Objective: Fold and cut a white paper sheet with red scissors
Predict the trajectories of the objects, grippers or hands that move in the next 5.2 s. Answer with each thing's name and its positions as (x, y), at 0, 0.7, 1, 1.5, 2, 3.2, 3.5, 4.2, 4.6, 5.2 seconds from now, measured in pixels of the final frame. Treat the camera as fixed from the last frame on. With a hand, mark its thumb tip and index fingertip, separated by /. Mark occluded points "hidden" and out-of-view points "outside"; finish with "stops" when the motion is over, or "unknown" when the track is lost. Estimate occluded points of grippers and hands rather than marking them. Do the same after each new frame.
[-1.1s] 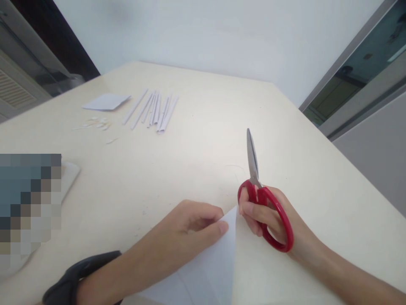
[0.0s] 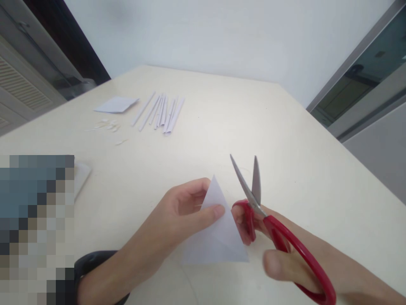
red-handled scissors: (263, 217) (248, 229) (249, 230) (248, 229) (247, 229) (249, 229) (249, 228) (250, 226) (261, 202) (271, 188)
folded white paper triangle: (214, 232) (212, 233) (211, 234) (212, 236) (212, 239) (213, 240) (213, 240) (214, 240) (212, 200) (234, 208)
left hand: (229, 204)/(229, 209) (225, 201)/(223, 206) (224, 198)/(221, 207) (225, 200)/(223, 209) (225, 200)/(220, 213) (226, 198)/(227, 206) (226, 197)/(226, 206) (224, 198)/(225, 206) (216, 203)/(219, 206) (221, 228)/(247, 245)
right hand: (263, 269)/(246, 239) (238, 250)/(252, 267) (240, 248)/(256, 264) (235, 250)/(259, 257) (234, 250)/(252, 259) (234, 239)/(260, 269) (234, 237)/(264, 273) (234, 231)/(258, 272) (248, 207)/(253, 238) (246, 213)/(258, 235)

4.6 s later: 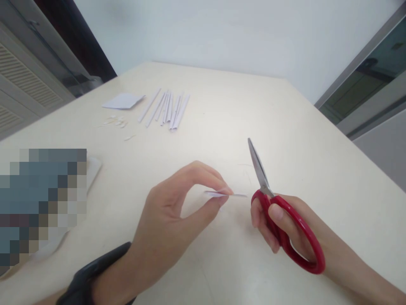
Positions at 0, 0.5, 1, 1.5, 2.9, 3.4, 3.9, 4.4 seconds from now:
red-handled scissors: (270, 198) (280, 184) (292, 179) (289, 180) (265, 183) (257, 179) stops
folded white paper triangle: (221, 195) (242, 203) (249, 183) (228, 175) (222, 175) (235, 181) (240, 188) (249, 201)
left hand: (225, 197)/(229, 200) (229, 222)/(255, 239) (251, 229)/(266, 221) (247, 221)/(253, 203) (244, 218)/(248, 203) (244, 224)/(251, 219) (246, 231)/(250, 228) (262, 253)/(268, 246)
right hand: (257, 202)/(261, 233) (254, 208)/(266, 230) (260, 200)/(276, 223) (256, 214)/(266, 206) (253, 204)/(253, 202) (265, 189)/(261, 186) (263, 193)/(256, 204) (268, 194)/(261, 209)

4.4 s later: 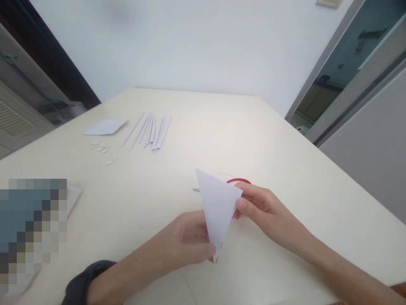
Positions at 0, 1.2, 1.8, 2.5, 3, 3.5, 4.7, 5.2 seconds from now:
folded white paper triangle: (218, 207) (224, 218) (231, 208) (217, 222) (214, 209) (212, 207) (211, 233) (217, 251)
left hand: (227, 250)/(234, 244) (227, 251)/(225, 217) (213, 218)/(229, 215) (221, 231)/(226, 221) (226, 233)/(230, 199) (214, 213)/(219, 198) (200, 216)/(213, 218) (211, 214)/(219, 215)
right hand: (231, 199)/(230, 213) (227, 227)/(222, 215) (225, 208)/(220, 197) (227, 210)/(220, 208) (229, 212)/(205, 195) (243, 213)/(218, 187) (228, 212)/(221, 204) (220, 237)/(233, 228)

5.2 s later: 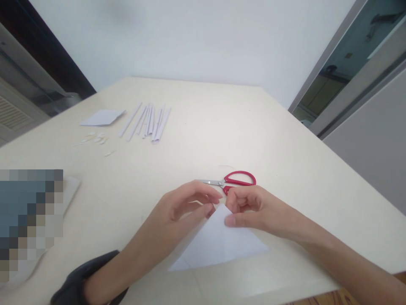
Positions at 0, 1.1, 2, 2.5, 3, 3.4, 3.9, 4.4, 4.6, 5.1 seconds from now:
folded white paper triangle: (220, 241) (222, 237) (216, 208) (210, 207) (210, 203) (214, 195) (217, 190) (223, 180) (224, 179) (225, 177)
left hand: (214, 205)/(223, 206) (221, 219)/(223, 221) (212, 196)/(207, 183) (213, 204)/(210, 189) (213, 199)/(206, 184) (204, 191)/(195, 179) (211, 194)/(204, 183) (212, 199)/(210, 202) (214, 203)/(213, 201) (210, 214)/(205, 209)
right hand: (224, 228)/(236, 219) (221, 222)/(228, 223) (232, 192)/(239, 198) (227, 201)/(233, 209) (227, 201)/(237, 209) (232, 192)/(244, 203) (233, 191)/(244, 201) (240, 182)/(249, 192) (240, 180)/(249, 192) (242, 180)/(250, 191)

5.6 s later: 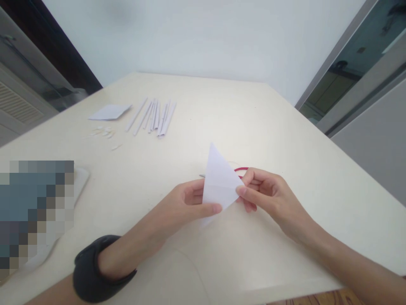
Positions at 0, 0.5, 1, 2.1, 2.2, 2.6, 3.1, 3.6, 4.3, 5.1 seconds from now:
folded white paper triangle: (219, 186) (212, 199) (207, 210) (211, 200) (212, 201) (211, 208) (211, 229) (211, 233) (216, 215) (239, 176)
left hand: (225, 205)/(229, 189) (218, 191)/(222, 182) (205, 178)/(206, 192) (222, 206)/(227, 202) (222, 203)/(226, 200) (222, 207)/(229, 207) (216, 199)/(211, 203) (208, 186)/(203, 192) (214, 196)/(215, 197) (216, 201)/(212, 198)
right hand: (237, 188)/(248, 198) (229, 203)/(237, 210) (226, 213)/(237, 218) (228, 208)/(238, 215) (228, 208)/(238, 215) (228, 210)/(242, 226) (228, 229)/(252, 235) (230, 233)/(253, 237) (232, 213)/(251, 228) (254, 175)/(266, 198)

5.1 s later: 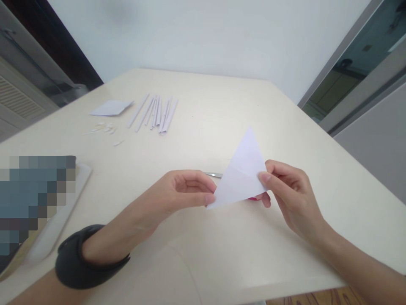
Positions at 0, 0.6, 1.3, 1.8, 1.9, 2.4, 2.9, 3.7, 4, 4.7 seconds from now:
red-handled scissors: (232, 178) (232, 178) (232, 178) (232, 179) (232, 180) (244, 178) (240, 186) (232, 200) stops
folded white paper triangle: (242, 174) (244, 173) (215, 210) (201, 187) (200, 187) (184, 179) (183, 178) (185, 186) stops
left hand: (219, 198)/(215, 195) (219, 203)/(219, 198) (233, 214)/(240, 198) (215, 200)/(221, 189) (214, 199)/(220, 190) (204, 183)/(207, 167) (201, 183)/(203, 167) (197, 188)/(198, 164) (203, 185)/(201, 168) (207, 181)/(201, 168)
right hand: (258, 173)/(270, 196) (259, 171)/(267, 194) (229, 209)/(244, 226) (247, 188)/(238, 181) (246, 189)/(239, 184) (257, 186)/(249, 203) unknown

